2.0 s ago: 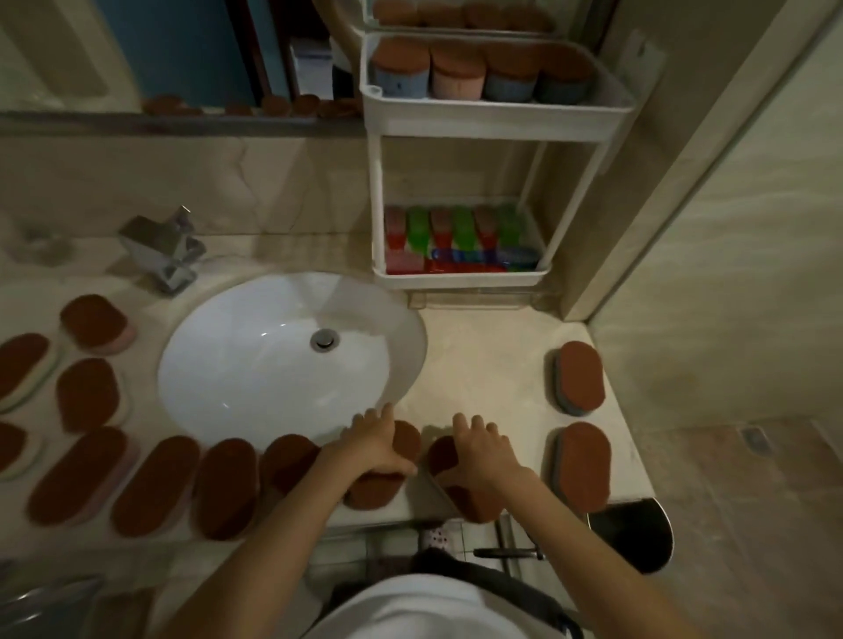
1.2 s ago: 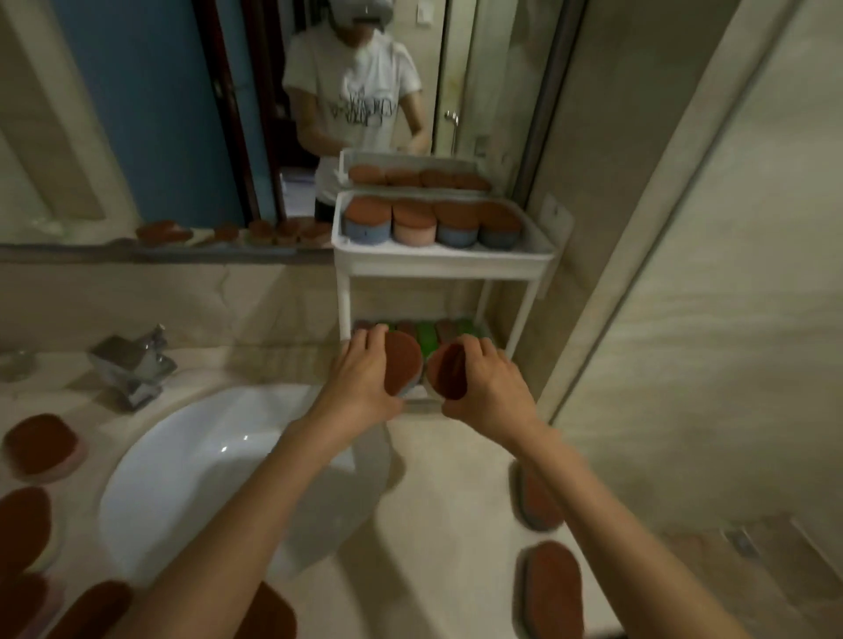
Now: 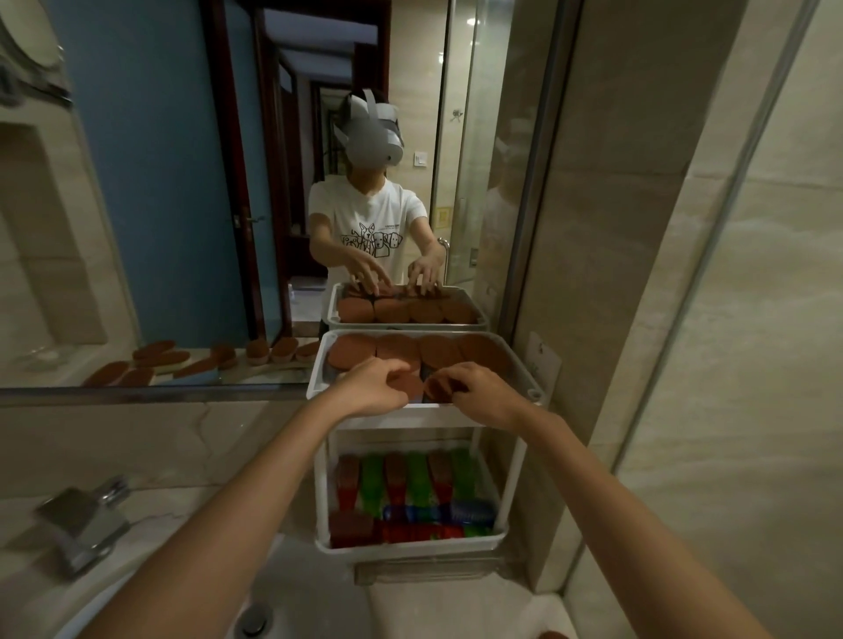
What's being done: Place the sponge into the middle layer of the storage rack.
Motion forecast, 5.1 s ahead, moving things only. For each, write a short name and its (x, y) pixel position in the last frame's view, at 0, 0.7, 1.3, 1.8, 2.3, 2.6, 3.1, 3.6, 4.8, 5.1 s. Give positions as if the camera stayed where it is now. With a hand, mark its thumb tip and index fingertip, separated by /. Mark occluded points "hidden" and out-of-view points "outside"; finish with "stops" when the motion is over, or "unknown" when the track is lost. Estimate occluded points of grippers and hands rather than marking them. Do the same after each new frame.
oval blue sponge with brown top: outside outside outside outside outside outside (389, 365) (353, 321) (354, 334) (353, 335)
oval blue sponge with brown top: outside outside outside outside outside outside (441, 388) (414, 322) (398, 334) (395, 334)
left hand: (403, 398)/(410, 363) (408, 435)/(417, 412) outside outside outside outside/(412, 625) (389, 355)/(368, 340) (336, 303)/(323, 303) (331, 319)/(335, 329) (330, 319)/(333, 328)
right hand: (452, 395)/(433, 371) (470, 486)/(459, 451) outside outside outside (488, 637)/(507, 594) (456, 359)/(479, 345) (425, 307)/(429, 313) (411, 314)/(406, 327) (410, 316)/(409, 333)

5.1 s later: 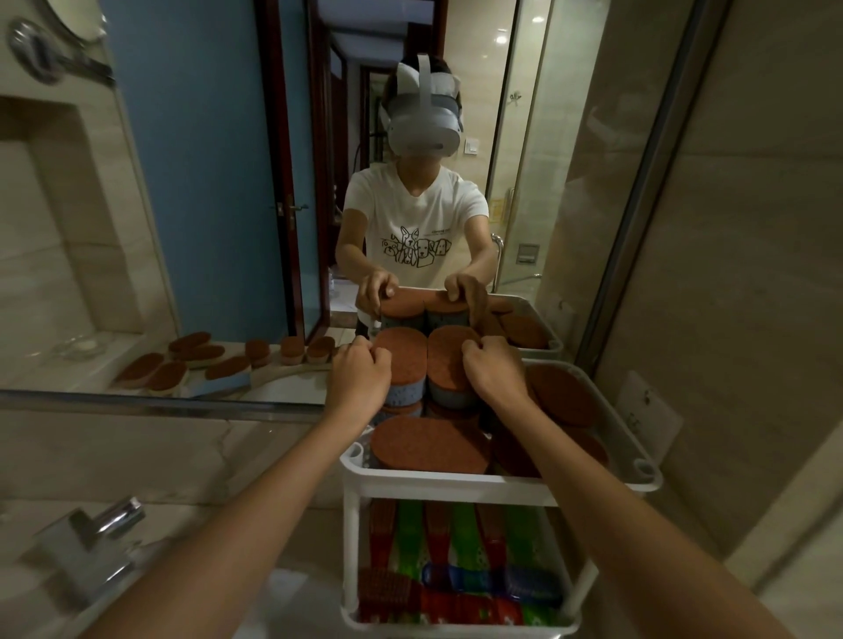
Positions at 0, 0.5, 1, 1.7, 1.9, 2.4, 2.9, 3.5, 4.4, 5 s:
oval pink sponge with brown top: outside outside outside outside outside outside outside (512, 352) (511, 373) (519, 378)
oval pink sponge with brown top: outside outside outside outside outside outside outside (399, 328) (444, 336) (505, 302)
left hand: (373, 342)/(375, 351) (377, 344)/(373, 342) (364, 326)/(359, 319) outside outside outside outside (389, 312)/(372, 306) (431, 313)/(431, 322) (507, 304)/(486, 294)
right hand: (471, 341)/(470, 363) (458, 343)/(467, 333) (457, 343)/(453, 346) outside outside outside outside (529, 320)/(546, 324) (519, 350)/(525, 362) (512, 340)/(523, 307)

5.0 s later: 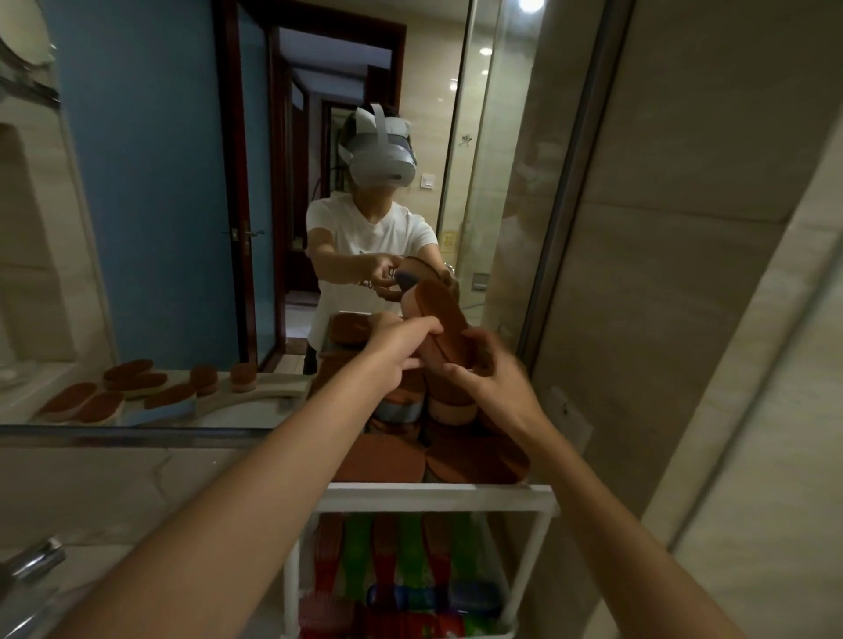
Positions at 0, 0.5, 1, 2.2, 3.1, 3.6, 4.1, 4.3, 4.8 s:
oval pink sponge with brown top: (439, 325) (508, 371) (498, 387) hidden hidden (495, 383) stops
oval pink sponge with brown top: outside outside outside outside outside (308, 565) (492, 420) (475, 433) (466, 438)
oval pink sponge with brown top: outside outside outside outside outside (148, 571) (395, 415) (386, 431) (380, 439)
left hand: (441, 327)/(424, 318) (454, 376)/(451, 358) (448, 387)/(444, 371) outside outside (138, 630)/(138, 491) (392, 451)/(390, 363) (394, 460)/(387, 383) (390, 450)/(386, 390)
right hand: (443, 359)/(454, 329) (497, 382)/(511, 356) (482, 399)/(493, 374) outside outside (283, 623)/(367, 511) (487, 451)/(504, 375) (475, 467)/(483, 390) (470, 458)/(463, 398)

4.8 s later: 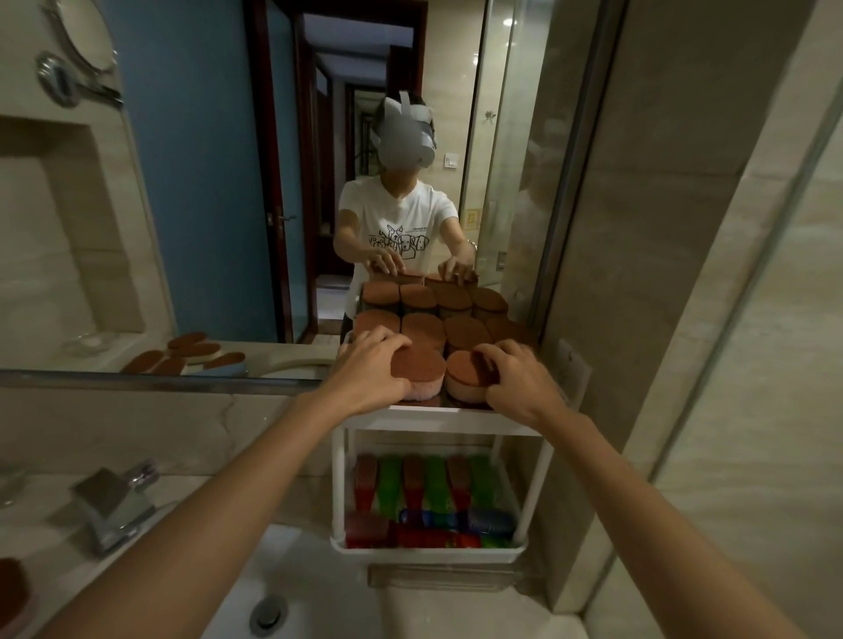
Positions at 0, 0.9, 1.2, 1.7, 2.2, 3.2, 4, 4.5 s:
oval yellow sponge with brown top: outside outside outside outside outside (295, 337) (425, 310) (425, 311)
oval yellow sponge with brown top: outside outside outside outside outside (225, 340) (379, 310) (382, 315)
left hand: (415, 379)/(411, 335) (298, 390)/(307, 360) (10, 619)/(40, 577) outside outside (232, 328)/(196, 293) (377, 276)/(371, 288) (375, 282)/(375, 298)
right hand: (482, 389)/(477, 343) (359, 441)/(345, 421) (121, 615)/(110, 593) outside outside (280, 351)/(317, 338) (429, 294)/(442, 305) (428, 297)/(443, 307)

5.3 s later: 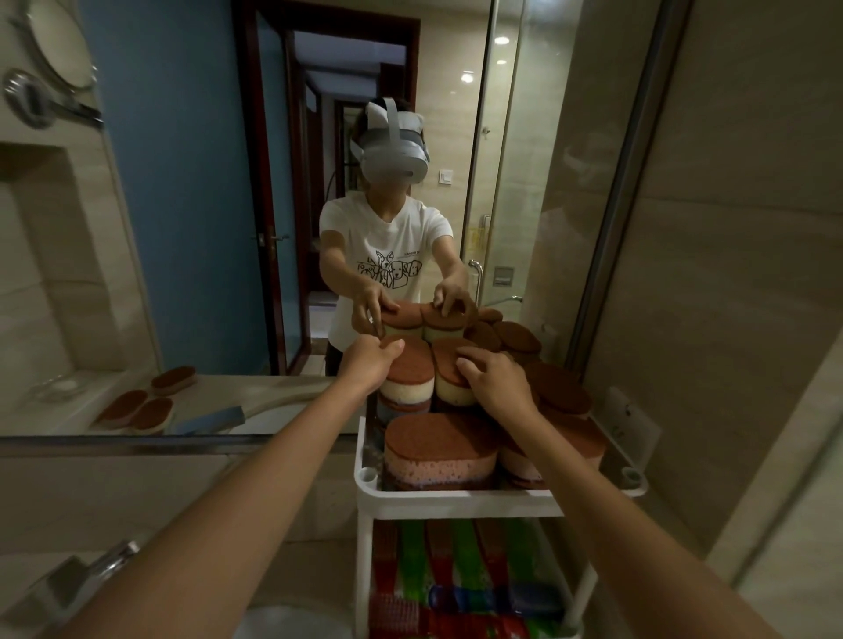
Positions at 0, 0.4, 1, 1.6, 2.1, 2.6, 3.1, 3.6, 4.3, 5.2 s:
oval pink sponge with brown top: outside outside outside outside outside outside outside (308, 425) (521, 356) (518, 369)
oval yellow sponge with brown top: outside outside outside outside outside outside outside (205, 435) (445, 323) (465, 314)
left hand: (402, 337)/(397, 353) (400, 340)/(395, 369) (301, 350)/(309, 332) outside outside outside outside (208, 420)/(177, 376) (428, 304)/(383, 290) (457, 300)/(439, 304)
right hand: (456, 355)/(454, 345) (441, 365)/(449, 350) (376, 379)/(368, 361) outside outside outside outside (271, 464)/(330, 432) (537, 341)/(537, 335) (526, 339)/(528, 328)

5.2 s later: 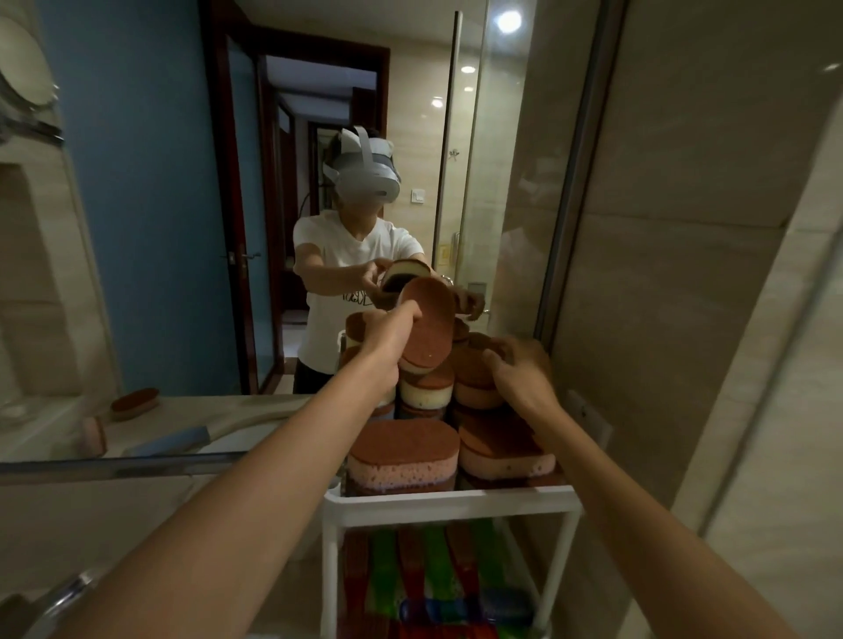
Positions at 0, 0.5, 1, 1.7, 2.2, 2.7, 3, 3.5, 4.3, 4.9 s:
oval yellow sponge with brown top: (425, 323) (491, 324) (520, 368) (520, 367) (513, 389) (513, 389) (513, 389) (513, 389) (513, 389) hidden
oval pink sponge with brown top: outside outside outside outside outside outside outside outside outside (518, 409)
oval pink sponge with brown top: outside outside outside outside outside outside outside outside outside (398, 400)
left hand: (418, 310)/(402, 315) (490, 319)/(488, 325) (470, 370)/(455, 352) (458, 351)/(445, 326) (66, 560)/(101, 533) outside outside outside outside (398, 440)/(399, 338)
right hand: (485, 346)/(487, 336) (490, 350)/(503, 308) (515, 375)/(522, 345) (506, 391)/(502, 353) (152, 568)/(159, 512) outside outside outside (4, 534)/(48, 493) (546, 373)/(540, 368)

